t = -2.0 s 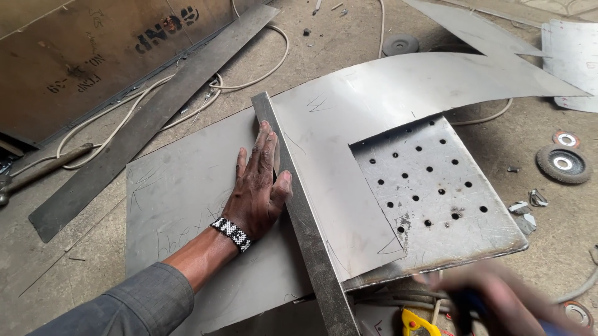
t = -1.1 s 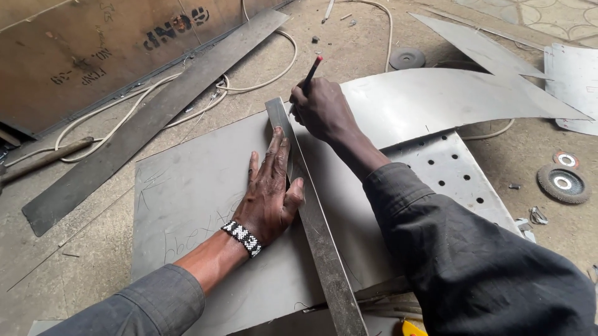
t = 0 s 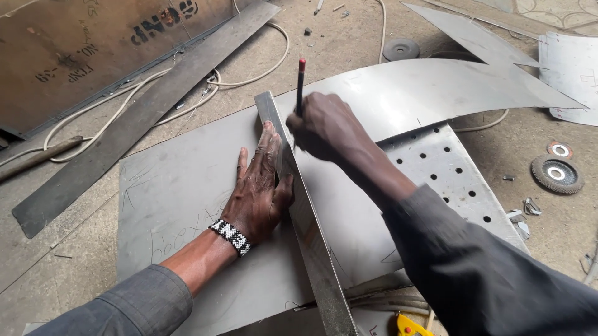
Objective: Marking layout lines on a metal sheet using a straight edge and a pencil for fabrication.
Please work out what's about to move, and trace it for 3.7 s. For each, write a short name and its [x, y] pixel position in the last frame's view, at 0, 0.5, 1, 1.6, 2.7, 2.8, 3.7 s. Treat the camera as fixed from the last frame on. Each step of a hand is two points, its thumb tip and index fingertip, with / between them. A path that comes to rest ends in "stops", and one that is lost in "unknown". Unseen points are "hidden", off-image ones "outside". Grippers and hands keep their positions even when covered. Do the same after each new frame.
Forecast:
blue pencil with red end: [299, 103] [314, 121] [311, 132] [317, 146] [358, 226] [347, 206] [281, 83]
metal straight edge bar: [305, 219] [309, 227] [309, 228] [312, 230] [310, 229] [310, 228] [305, 230]
right hand: [286, 114]/[294, 137] [301, 132]/[307, 156] [304, 142]/[315, 167] [309, 168]/[328, 192] [334, 226]/[359, 255] [326, 214]/[347, 240] [271, 93]/[277, 106]

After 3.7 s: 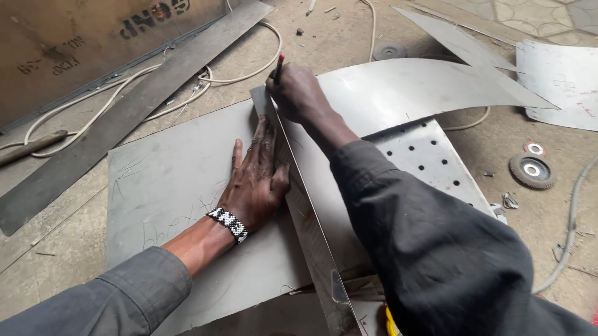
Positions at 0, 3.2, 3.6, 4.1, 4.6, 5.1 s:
blue pencil with red end: [278, 74] [360, 305] [362, 304] [425, 301] [384, 218] [371, 220]
right hand: [268, 83]/[273, 97] outside/[340, 316] [348, 310]/[336, 295] [426, 287]/[396, 260] [358, 204]/[351, 226] [348, 211]/[350, 229]

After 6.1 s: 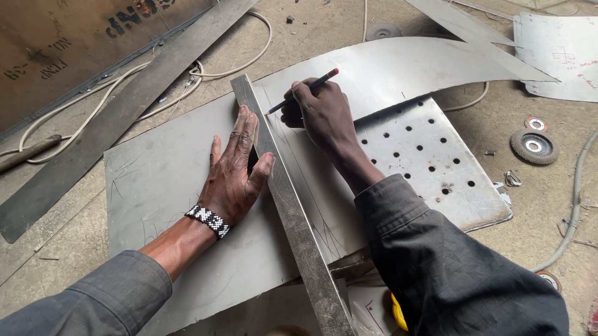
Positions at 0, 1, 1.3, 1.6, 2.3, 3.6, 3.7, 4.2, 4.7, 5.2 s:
blue pencil with red end: [303, 91] [284, 91] [277, 81] [288, 97] [341, 193] [335, 192] [321, 169] [337, 120] [269, 79] [306, 116]
right hand: [290, 86]/[278, 98] [271, 85]/[271, 105] [264, 79]/[269, 100] [276, 94]/[286, 128] [323, 178]/[319, 203] [309, 185]/[324, 219] [303, 166]/[318, 200] [306, 121]/[314, 168] [251, 81]/[264, 106] [286, 115]/[293, 151]

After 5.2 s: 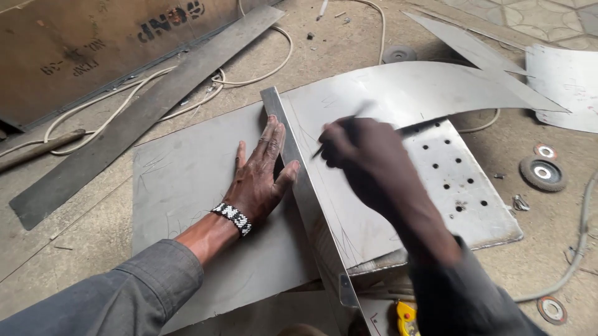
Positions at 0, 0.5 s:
blue pencil with red end: [342, 130] [389, 295]
left hand: [297, 165]/[282, 123] [278, 156]/[259, 121]
right hand: [325, 128]/[327, 160] [355, 312]/[367, 271]

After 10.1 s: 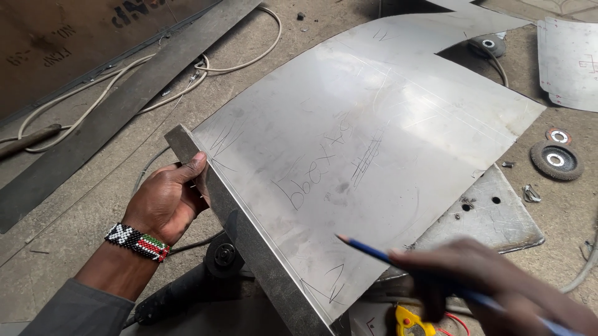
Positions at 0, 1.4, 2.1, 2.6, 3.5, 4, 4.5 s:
blue pencil with red end: [448, 287] [227, 129] [260, 152] [342, 260] [329, 277] [369, 299] [344, 285]
right hand: [437, 260]/[405, 243] [219, 128]/[232, 154] [249, 157]/[276, 187] [316, 251]/[342, 287] [306, 272]/[335, 297] [329, 288]/[371, 327] [311, 280]/[328, 301]

